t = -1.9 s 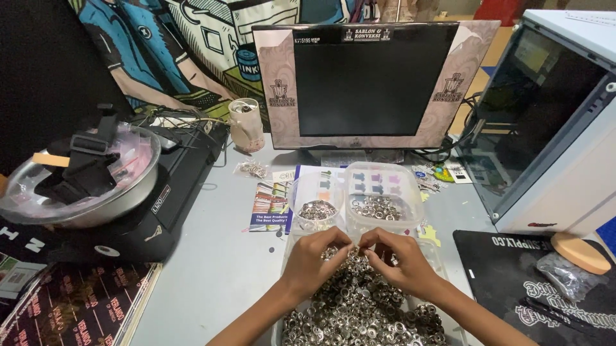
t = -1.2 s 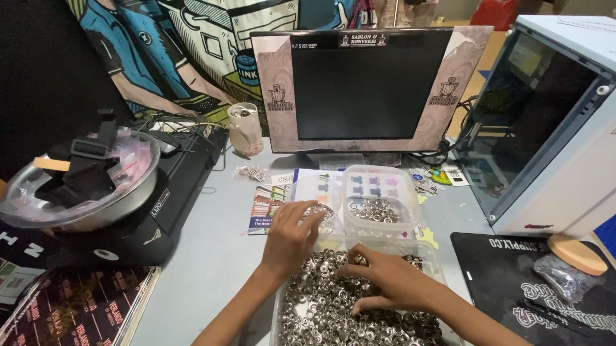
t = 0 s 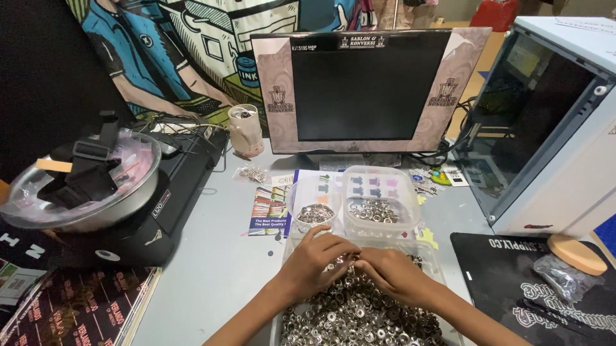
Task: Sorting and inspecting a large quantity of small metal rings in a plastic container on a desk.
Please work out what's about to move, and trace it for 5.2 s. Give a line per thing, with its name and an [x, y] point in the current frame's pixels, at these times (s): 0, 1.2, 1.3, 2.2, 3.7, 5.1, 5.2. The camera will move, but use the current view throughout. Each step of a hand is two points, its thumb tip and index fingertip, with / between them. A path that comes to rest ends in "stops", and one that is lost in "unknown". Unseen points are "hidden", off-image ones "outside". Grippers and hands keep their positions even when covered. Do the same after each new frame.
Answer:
left hand: [353, 265]/[358, 254] [351, 263]/[349, 254] [352, 262]/[350, 253] [338, 280]/[347, 265] [335, 279]/[339, 270] [350, 271]/[351, 261] [351, 272]/[351, 260]
right hand: [356, 263]/[360, 275] [363, 265]/[352, 259] [365, 264]/[353, 258] [355, 275]/[353, 273] [354, 276]/[344, 266] [359, 273]/[349, 263] [355, 273]/[353, 266]

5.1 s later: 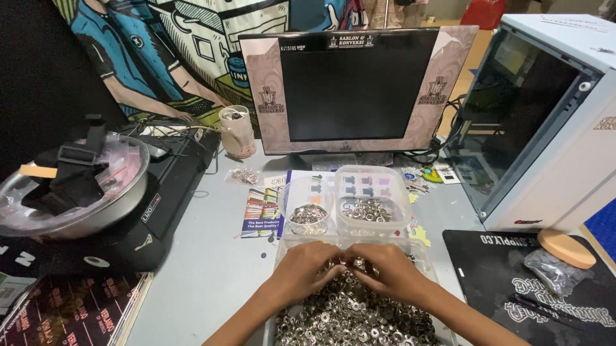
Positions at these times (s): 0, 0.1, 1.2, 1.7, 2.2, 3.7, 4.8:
small silver metal ring: [344, 262] [344, 262] [305, 214] hidden hidden hidden hidden
left hand: [343, 270]/[345, 260] [344, 271]/[345, 260] [303, 218]/[305, 213] [331, 248]/[338, 239] [331, 262]/[341, 254] [335, 271]/[343, 265] [336, 267]/[338, 260]
right hand: [352, 272]/[342, 263] [349, 272]/[346, 265] [356, 271]/[344, 263] [355, 289]/[351, 287] [358, 284]/[347, 273] [351, 272]/[344, 264] [349, 276]/[336, 272]

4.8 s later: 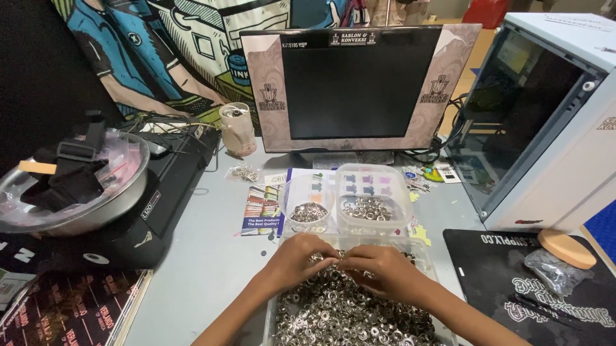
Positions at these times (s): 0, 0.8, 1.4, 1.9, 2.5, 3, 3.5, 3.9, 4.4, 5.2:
small silver metal ring: [340, 259] [358, 242] hidden hidden hidden hidden hidden hidden hidden hidden
left hand: [336, 266]/[339, 258] [331, 274]/[334, 263] [339, 287]/[341, 266] [338, 345]/[324, 282] [346, 321]/[341, 276] [330, 261]/[333, 249] [343, 266]/[344, 256] [343, 260]/[343, 251] [340, 263]/[339, 258] [345, 263]/[341, 256]
right hand: [349, 275]/[337, 270] [358, 250]/[357, 245] [359, 297]/[349, 273] [384, 296]/[384, 285] [347, 297]/[340, 280] [362, 249]/[352, 252] [354, 257]/[353, 252] [353, 259]/[347, 251] [354, 263]/[346, 259] [354, 264]/[350, 258]

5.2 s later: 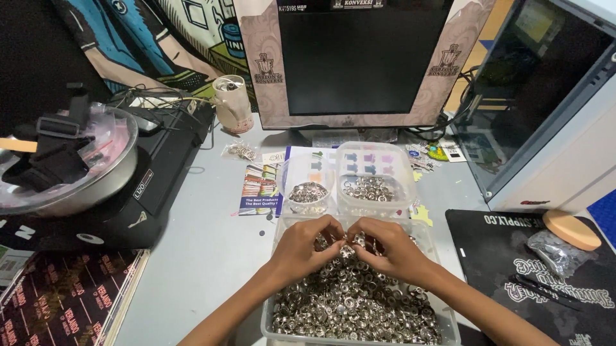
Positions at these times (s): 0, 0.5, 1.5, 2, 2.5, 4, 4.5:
small silver metal ring: hidden hidden hidden hidden hidden [346, 240] [301, 192]
left hand: [345, 246]/[341, 239] [344, 247]/[340, 240] [336, 241]/[338, 235] [338, 254]/[341, 252] [339, 257]/[340, 255] [346, 247]/[344, 239] [301, 195]/[299, 189]
right hand: [353, 247]/[350, 241] [355, 247]/[351, 245] [360, 236]/[352, 233] [389, 282]/[384, 283] [365, 272]/[361, 270] [350, 245]/[343, 240] [350, 269]/[367, 272]

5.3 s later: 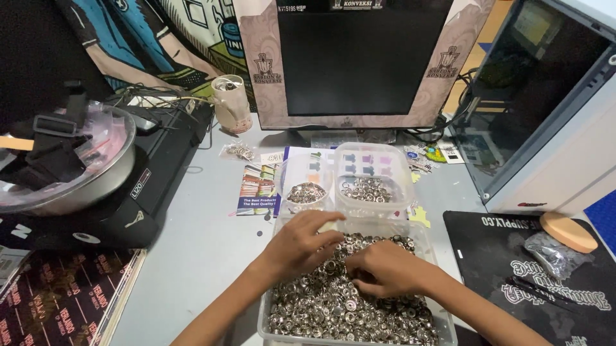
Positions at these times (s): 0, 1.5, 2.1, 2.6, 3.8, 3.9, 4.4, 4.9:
small silver metal ring: hidden [339, 236] [306, 194] hidden hidden hidden hidden hidden
left hand: [340, 248]/[342, 239] [336, 237]/[334, 235] [305, 204]/[307, 188] [335, 254]/[342, 241] [338, 273]/[345, 265] [333, 257]/[336, 253] [329, 257]/[334, 244] [336, 260]/[343, 249]
right hand: [357, 279]/[357, 280] [346, 256]/[338, 256] [339, 303]/[329, 285] [382, 307]/[365, 305] [353, 271]/[348, 271] [352, 255]/[350, 255] [346, 286]/[348, 277] [343, 254]/[343, 250]

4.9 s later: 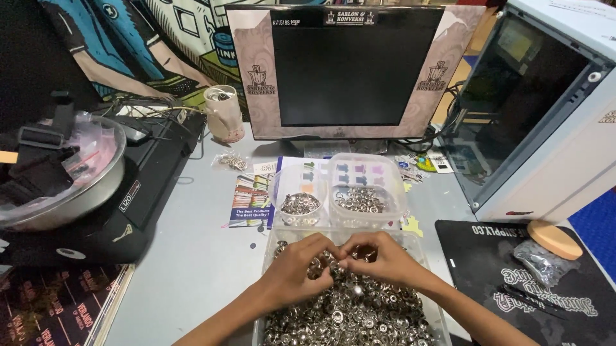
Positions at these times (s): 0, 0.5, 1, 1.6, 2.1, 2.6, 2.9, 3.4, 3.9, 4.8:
small silver metal ring: [341, 259] [338, 263] [337, 264] [359, 224] hidden hidden hidden hidden hidden hidden
left hand: [333, 272]/[340, 261] [335, 268]/[335, 261] [332, 267]/[337, 262] [331, 294]/[333, 282] [338, 310]/[340, 294] [324, 302]/[324, 292] [316, 271]/[319, 262] [331, 276]/[333, 254] [312, 279]/[324, 268] [335, 267]/[336, 255]
right hand: [340, 266]/[339, 262] [340, 269]/[336, 256] [343, 271]/[339, 269] [361, 234]/[355, 222] [358, 294]/[354, 295] [387, 319]/[370, 315] [388, 269]/[377, 262] [341, 272]/[338, 269] [339, 264]/[333, 260] [343, 264]/[335, 256]

